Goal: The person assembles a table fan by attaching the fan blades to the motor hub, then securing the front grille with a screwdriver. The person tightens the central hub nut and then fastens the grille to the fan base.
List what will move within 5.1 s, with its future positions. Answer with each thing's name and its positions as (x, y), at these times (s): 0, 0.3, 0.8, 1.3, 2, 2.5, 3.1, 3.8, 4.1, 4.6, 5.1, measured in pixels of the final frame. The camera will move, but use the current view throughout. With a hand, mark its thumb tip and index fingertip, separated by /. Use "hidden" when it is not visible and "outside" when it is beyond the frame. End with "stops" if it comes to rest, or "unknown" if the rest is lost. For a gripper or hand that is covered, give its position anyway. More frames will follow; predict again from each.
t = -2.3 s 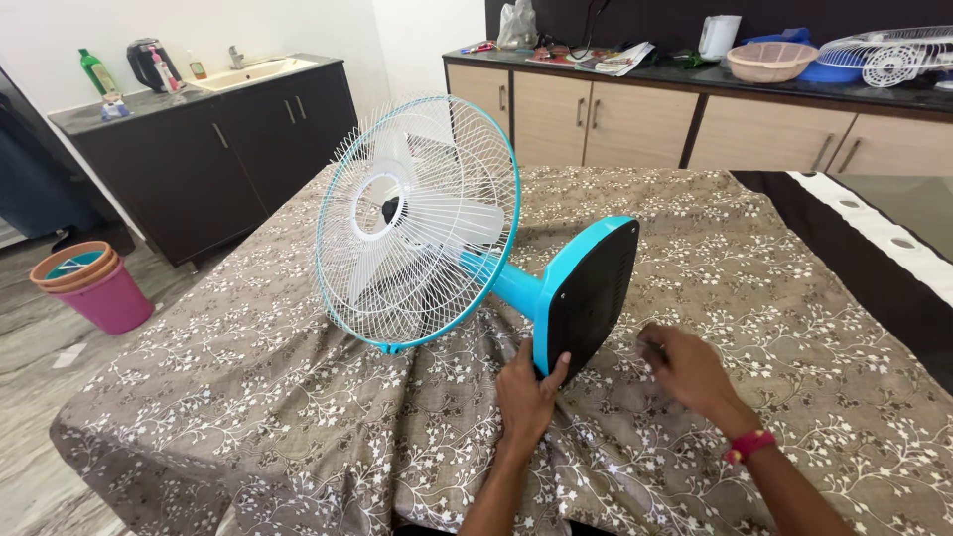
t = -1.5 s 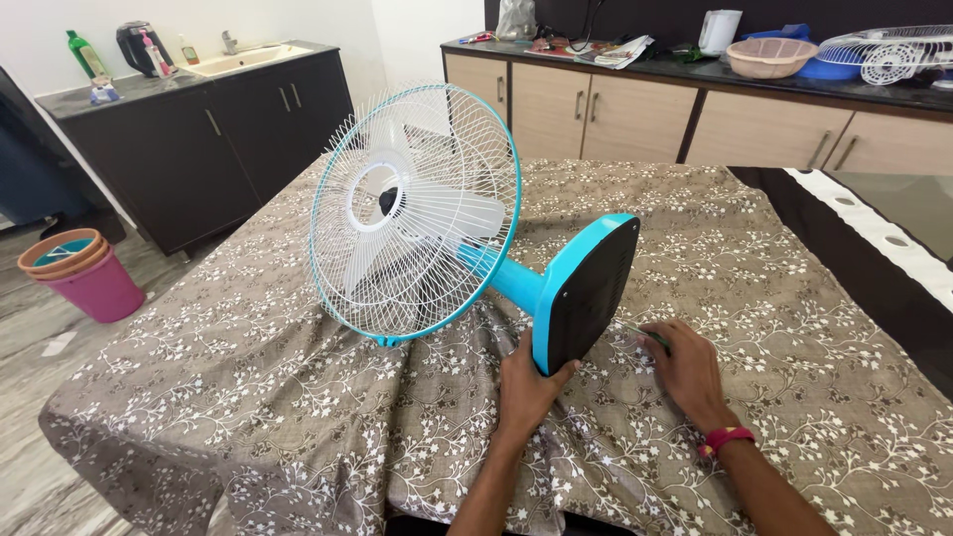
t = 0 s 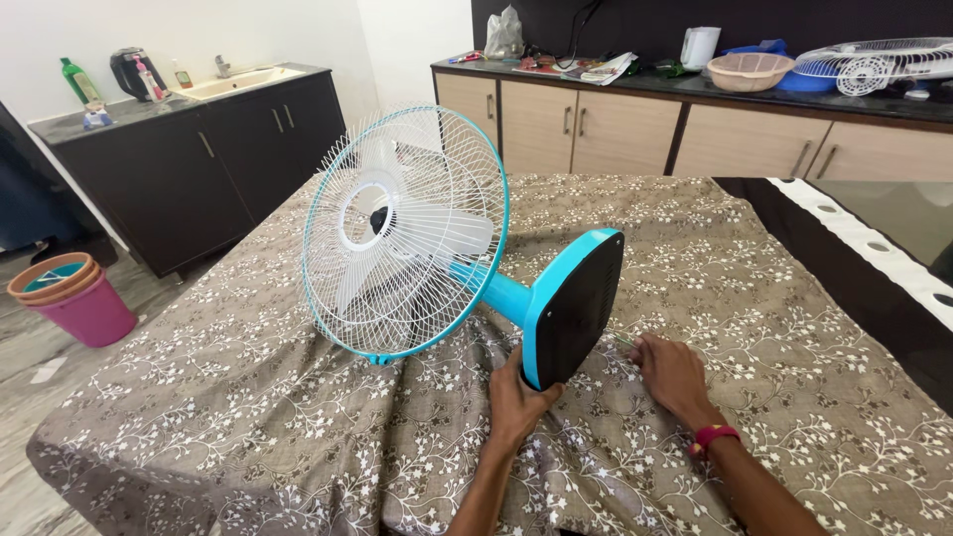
green-handled screwdriver: (633, 345) (640, 348) (635, 349) (645, 348) (633, 349) (636, 347) (636, 349) (655, 321) (656, 275) stops
left hand: (557, 387)/(535, 340) (557, 390)/(543, 345) (557, 391)/(542, 345) (556, 391)/(542, 347) (557, 391)/(542, 347) (557, 389)/(542, 348) (559, 305)/(530, 279) (599, 267)/(612, 228) (597, 269)/(619, 228) (589, 274)/(610, 229) (584, 270)/(605, 224)
right hand: (643, 341)/(638, 360) (628, 351)/(641, 343) (641, 335)/(639, 356) (628, 348)/(633, 346) (633, 340)/(630, 351) (637, 340)/(635, 345) (620, 357)/(629, 340) (653, 317)/(644, 314) (651, 283)/(652, 263) stops

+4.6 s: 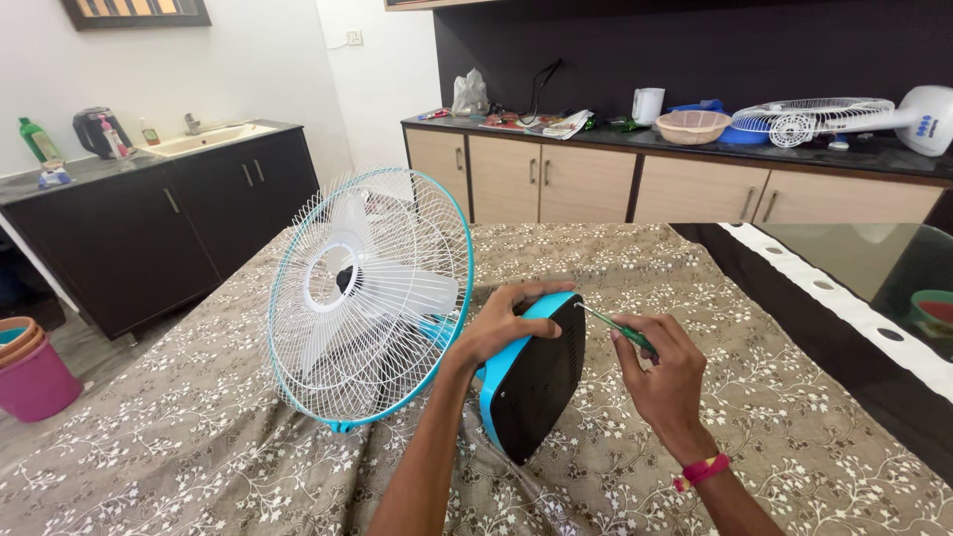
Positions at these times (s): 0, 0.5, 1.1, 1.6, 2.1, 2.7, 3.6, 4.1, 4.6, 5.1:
green-handled screwdriver: (621, 329) (620, 328) (605, 327) (603, 324) (602, 326) (613, 314) (612, 317) (620, 317) (623, 324) (621, 326)
right hand: (615, 334)/(616, 320) (615, 335)/(616, 320) (614, 341)/(609, 321) (611, 333)/(611, 319) (612, 322)/(608, 347) (617, 311)/(610, 326) (617, 314)/(628, 328) (618, 324)/(612, 323) (622, 317)/(623, 322) (635, 316)/(623, 325)

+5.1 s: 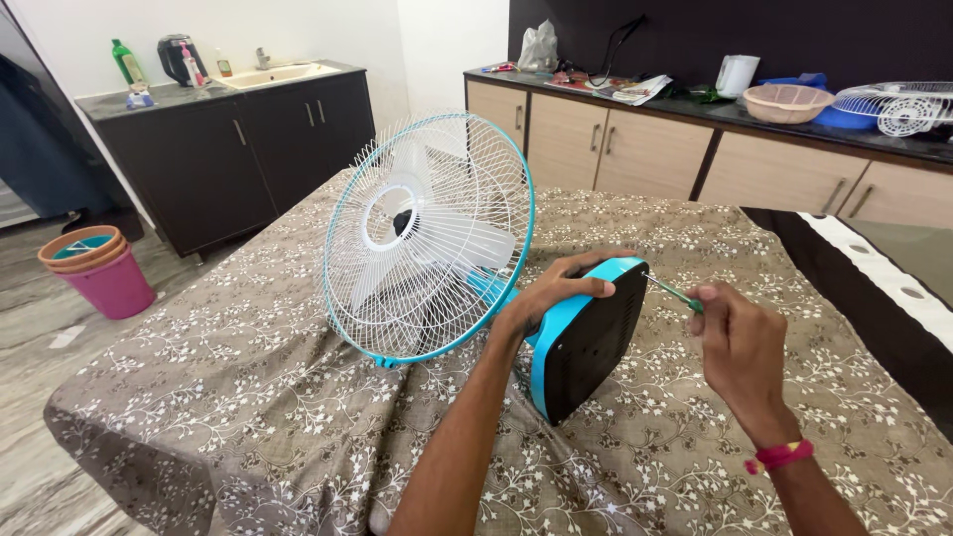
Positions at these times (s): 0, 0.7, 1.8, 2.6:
green-handled screwdriver: (686, 299) (683, 302) (688, 308) (602, 378)
left hand: (606, 297)/(632, 257) (603, 297)/(627, 257) (599, 275)/(602, 263) (554, 361)/(529, 316)
right hand: (705, 290)/(688, 299) (686, 297)/(684, 282) (692, 295)/(701, 291) (595, 375)/(599, 363)

